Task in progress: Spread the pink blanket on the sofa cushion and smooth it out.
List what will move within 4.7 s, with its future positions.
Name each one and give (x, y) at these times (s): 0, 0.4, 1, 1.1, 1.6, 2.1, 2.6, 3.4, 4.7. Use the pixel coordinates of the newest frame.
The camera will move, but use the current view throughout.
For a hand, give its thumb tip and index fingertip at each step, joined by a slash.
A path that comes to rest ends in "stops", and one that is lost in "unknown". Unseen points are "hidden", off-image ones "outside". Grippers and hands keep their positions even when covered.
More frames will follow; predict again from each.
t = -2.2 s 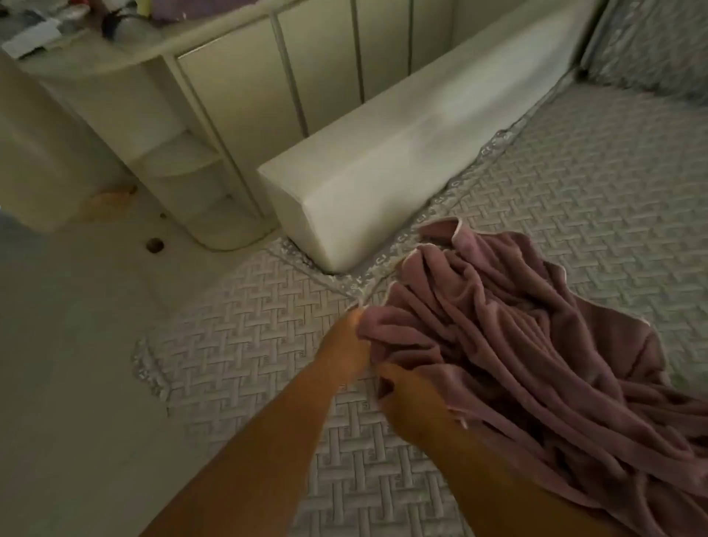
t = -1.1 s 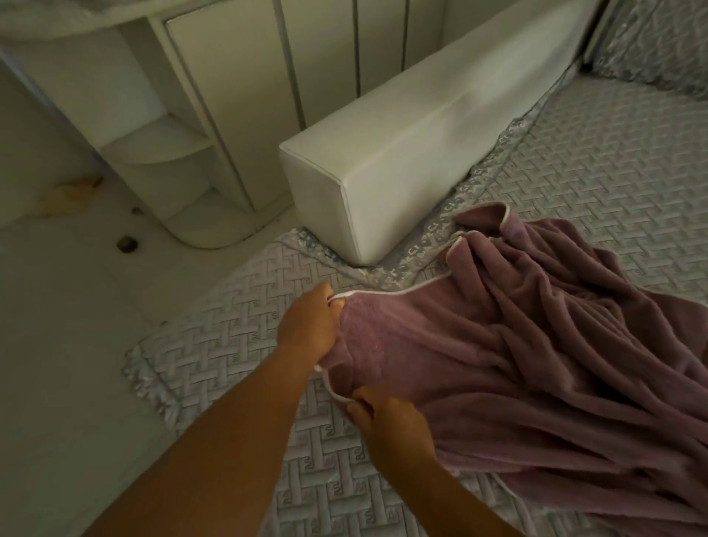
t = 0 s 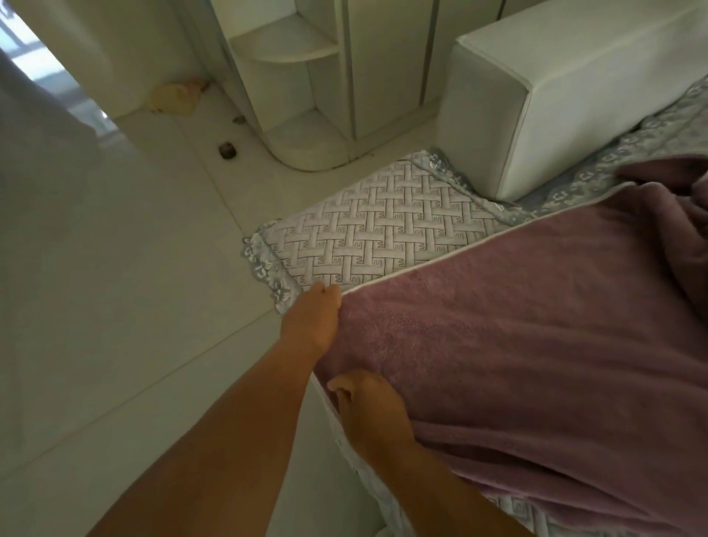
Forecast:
pink blanket: (575, 354) (700, 379) outside outside outside outside outside outside outside
left hand: (331, 301)/(333, 303) (430, 315)/(429, 306) outside outside outside outside outside outside outside
right hand: (348, 389)/(329, 398) (458, 377)/(440, 360) outside outside outside outside outside outside outside

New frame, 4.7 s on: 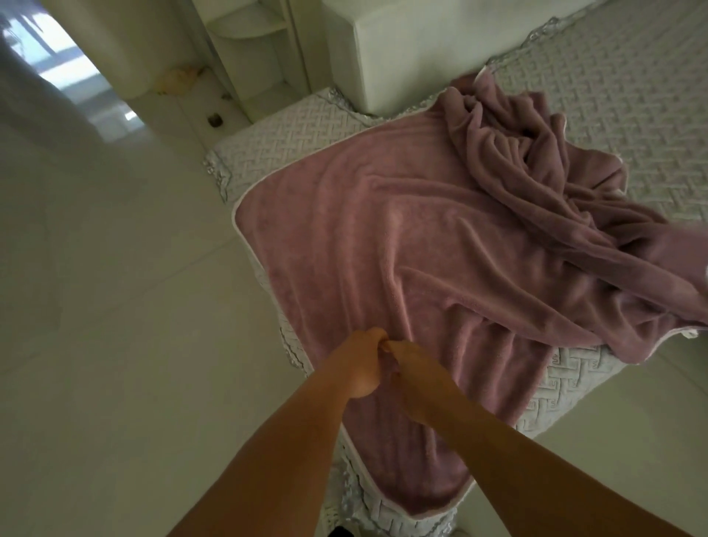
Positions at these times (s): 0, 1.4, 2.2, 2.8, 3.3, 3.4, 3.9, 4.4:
pink blanket: (465, 244) (391, 211) (445, 227) (445, 227) (445, 227) (445, 227) (423, 200) (412, 194)
left hand: (385, 356)/(390, 342) (238, 173)/(241, 176) (278, 172)/(270, 143) (456, 155)/(436, 124) (512, 137)/(490, 112) (512, 126)/(490, 100) (594, 108)/(585, 50) (523, 77)/(497, 60)
right hand: (393, 367)/(375, 345) (247, 194)/(250, 187) (295, 154)/(310, 138) (487, 147)/(493, 122) (556, 117)/(552, 116) (564, 102)/(555, 99) (637, 115)/(618, 101) (571, 87)/(559, 79)

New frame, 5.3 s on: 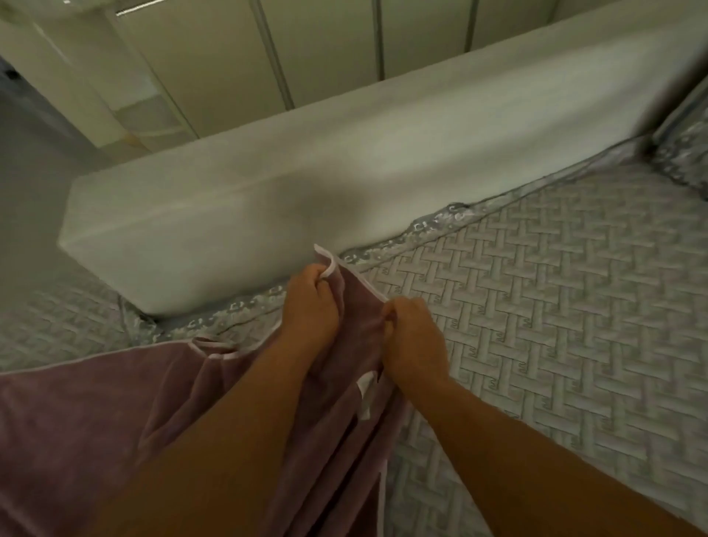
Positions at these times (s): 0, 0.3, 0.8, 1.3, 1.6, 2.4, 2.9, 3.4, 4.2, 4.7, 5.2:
pink blanket: (177, 426) (299, 371) (571, 362) (581, 349) (528, 336) (476, 343) (487, 336) (481, 301) (387, 308) (395, 346) (395, 346)
left hand: (319, 280)/(330, 276) (477, 223)/(482, 217) (612, 188)/(618, 188) (614, 215)/(623, 190) (513, 223)/(504, 198) (457, 242)/(456, 246) (457, 225)/(463, 234) (459, 186)/(463, 184) (506, 206)/(486, 197) (567, 259)/(544, 229) (646, 357)/(626, 322)
right hand: (390, 313)/(380, 317) (565, 275)/(552, 278) outside outside (628, 211)/(627, 203) (592, 206)/(585, 186) (599, 197)/(605, 186) (608, 153)/(607, 152) (568, 177)/(575, 172) (575, 244)/(572, 216) (633, 345)/(618, 304)

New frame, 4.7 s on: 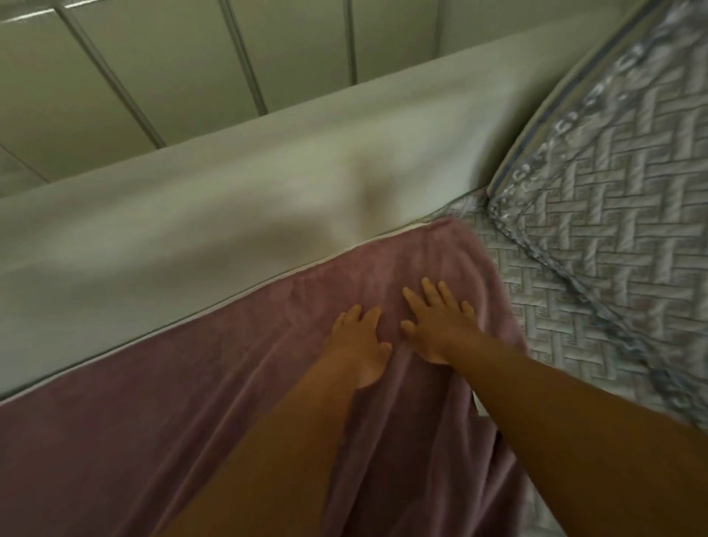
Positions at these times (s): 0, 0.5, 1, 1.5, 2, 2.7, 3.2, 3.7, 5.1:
pink blanket: (243, 421) (243, 421) outside outside outside outside outside outside outside
left hand: (388, 340)/(374, 301) (434, 475)/(428, 424) outside outside outside outside outside outside outside
right hand: (402, 319)/(406, 284) (426, 457)/(421, 401) outside outside outside/(354, 508) outside outside outside outside

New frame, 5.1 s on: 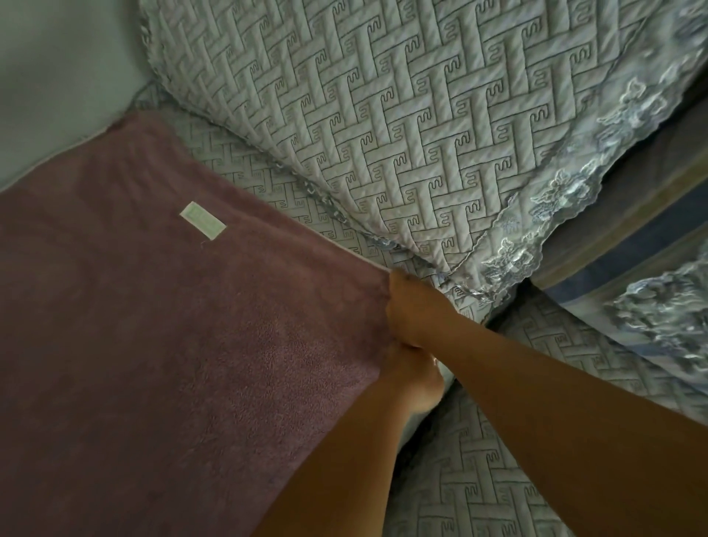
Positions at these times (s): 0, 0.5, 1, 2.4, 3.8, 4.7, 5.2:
pink blanket: (144, 387) (65, 425) outside (182, 305) (178, 305) (47, 451) (47, 451)
left hand: (425, 360)/(424, 375) (371, 344)/(371, 330) (279, 314)/(280, 283) (207, 167)/(215, 143) (147, 123)/(133, 105) (319, 272)/(320, 229) (393, 360)/(409, 314)
right hand: (393, 300)/(394, 277) (367, 309)/(378, 267) (274, 312)/(272, 252) (246, 178)/(250, 156) (164, 147)/(185, 119) (339, 275)/(325, 232) (406, 327)/(380, 277)

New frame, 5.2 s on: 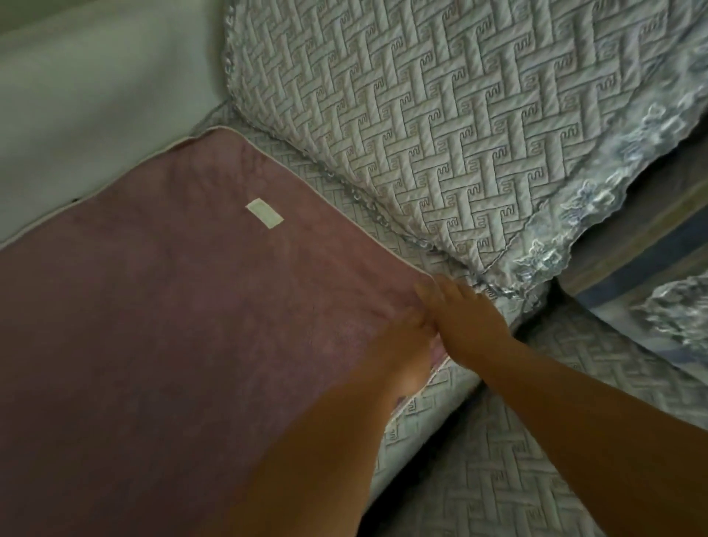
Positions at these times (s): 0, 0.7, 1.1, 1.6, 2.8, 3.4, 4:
pink blanket: (155, 387) (155, 387) (155, 387) (155, 387) (37, 427) outside outside
left hand: (427, 347)/(444, 308) (127, 423)/(115, 383) outside outside outside outside outside
right hand: (440, 319)/(418, 274) (167, 382)/(156, 340) outside outside outside outside unknown

